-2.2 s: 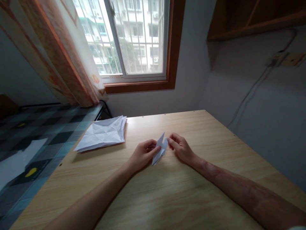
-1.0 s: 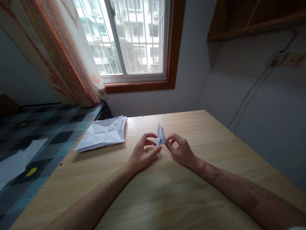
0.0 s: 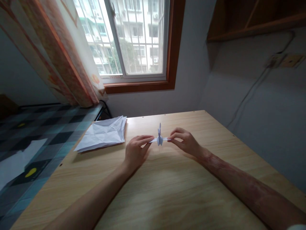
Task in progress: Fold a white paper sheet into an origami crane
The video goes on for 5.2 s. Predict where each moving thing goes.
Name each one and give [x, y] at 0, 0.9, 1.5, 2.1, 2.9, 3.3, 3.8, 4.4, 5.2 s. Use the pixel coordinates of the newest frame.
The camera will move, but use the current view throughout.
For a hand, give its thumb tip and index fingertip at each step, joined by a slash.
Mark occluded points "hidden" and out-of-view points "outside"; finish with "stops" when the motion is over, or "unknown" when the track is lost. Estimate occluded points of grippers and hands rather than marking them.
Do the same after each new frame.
white origami crane: [160, 139] [161, 139] [191, 120] stops
creased white paper sheet: [104, 132] [104, 132] [104, 132] [104, 132] [104, 132] [104, 132] [103, 131] [107, 124] [154, 145]
left hand: [151, 141]/[155, 139] [152, 142]/[155, 138] [155, 146]/[155, 141] [155, 146]/[155, 141] [155, 146]/[155, 142] [152, 142]/[152, 140] [123, 131]/[113, 132] [115, 127]/[111, 127] [161, 161]/[163, 154]
right hand: [169, 140]/[168, 142] [171, 139]/[170, 138] [194, 122]/[194, 122] [196, 121]/[199, 122] [193, 119]/[193, 120] [167, 147]/[164, 136] [167, 147]/[164, 136] [168, 147]/[164, 136] [172, 141]/[169, 135]

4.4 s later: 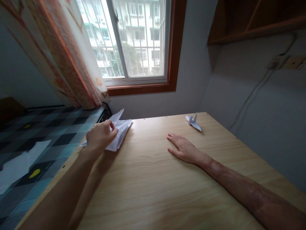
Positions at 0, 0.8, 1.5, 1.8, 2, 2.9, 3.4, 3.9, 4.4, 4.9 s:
creased white paper sheet: [110, 127] [155, 148] [157, 145] [155, 143] [156, 145] [160, 144] [160, 145] [161, 141] [161, 147] [161, 149]
left hand: [117, 129]/[113, 129] [163, 164]/[165, 157] [149, 155]/[146, 161] [150, 155]/[147, 157] [146, 163]/[149, 155] [153, 154]/[158, 145] [153, 157]/[155, 145] unknown
right hand: [169, 149]/[166, 138] [174, 143]/[171, 137] [174, 150]/[167, 145] [170, 159]/[168, 152] [170, 150]/[172, 152] [170, 150]/[164, 141] [169, 154]/[165, 142] [171, 146]/[169, 145] [172, 142]/[175, 144] [170, 153]/[160, 144]

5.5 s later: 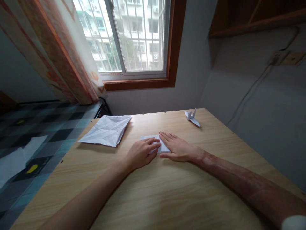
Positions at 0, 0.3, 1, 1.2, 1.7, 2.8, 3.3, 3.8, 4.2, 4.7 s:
left hand: [157, 151]/[162, 147] [162, 156]/[162, 148] [160, 154]/[162, 154] [164, 157]/[158, 152] [153, 141]/[153, 143] [154, 146]/[158, 137] [156, 150]/[157, 135] [157, 149]/[158, 137] [152, 146]/[157, 142] [150, 139]/[153, 137]
right hand: [160, 158]/[158, 137] [173, 173]/[165, 146] [169, 145]/[161, 139] [166, 145]/[161, 139] [168, 139]/[167, 136] [164, 158]/[156, 141] [155, 159]/[154, 136] [166, 161]/[160, 142] [167, 152]/[163, 141] unknown

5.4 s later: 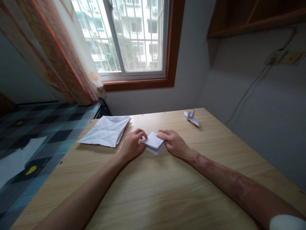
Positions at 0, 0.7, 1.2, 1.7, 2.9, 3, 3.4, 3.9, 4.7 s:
creased white paper sheet: [153, 142] [154, 144] [154, 149] [156, 146] [153, 147] [153, 147] [153, 147] [154, 141] [155, 145]
left hand: [144, 143]/[147, 141] [150, 144]/[150, 139] [151, 143]/[151, 137] [153, 148]/[153, 147] [148, 142]/[155, 136] [147, 142]/[154, 136] [147, 142]/[154, 135] [151, 142]/[146, 139] [152, 144]/[156, 139]
right hand: [165, 141]/[155, 137] [160, 146]/[158, 145] [160, 145]/[157, 139] [162, 143]/[165, 143] [160, 150]/[153, 150] [162, 151]/[155, 152] [162, 150]/[152, 145] [161, 146]/[154, 139] [162, 144]/[154, 142]

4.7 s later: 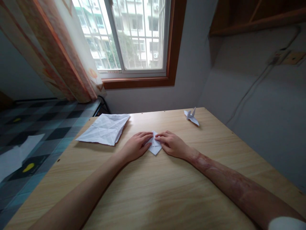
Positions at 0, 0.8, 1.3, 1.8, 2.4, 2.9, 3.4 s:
creased white paper sheet: [154, 144] [156, 141] [152, 136] [157, 136] [158, 145] [153, 144] [155, 144]
left hand: [151, 143]/[156, 138] [156, 154]/[157, 147] [149, 144]/[151, 145] [153, 137]/[153, 137] [154, 141]/[145, 148] [147, 141]/[143, 147] [150, 144]/[145, 149]
right hand: [161, 143]/[153, 141] [163, 141]/[159, 140] [163, 144]/[156, 139] [161, 137]/[160, 133] [161, 140]/[160, 132] [158, 142]/[161, 131] [161, 142]/[160, 134]

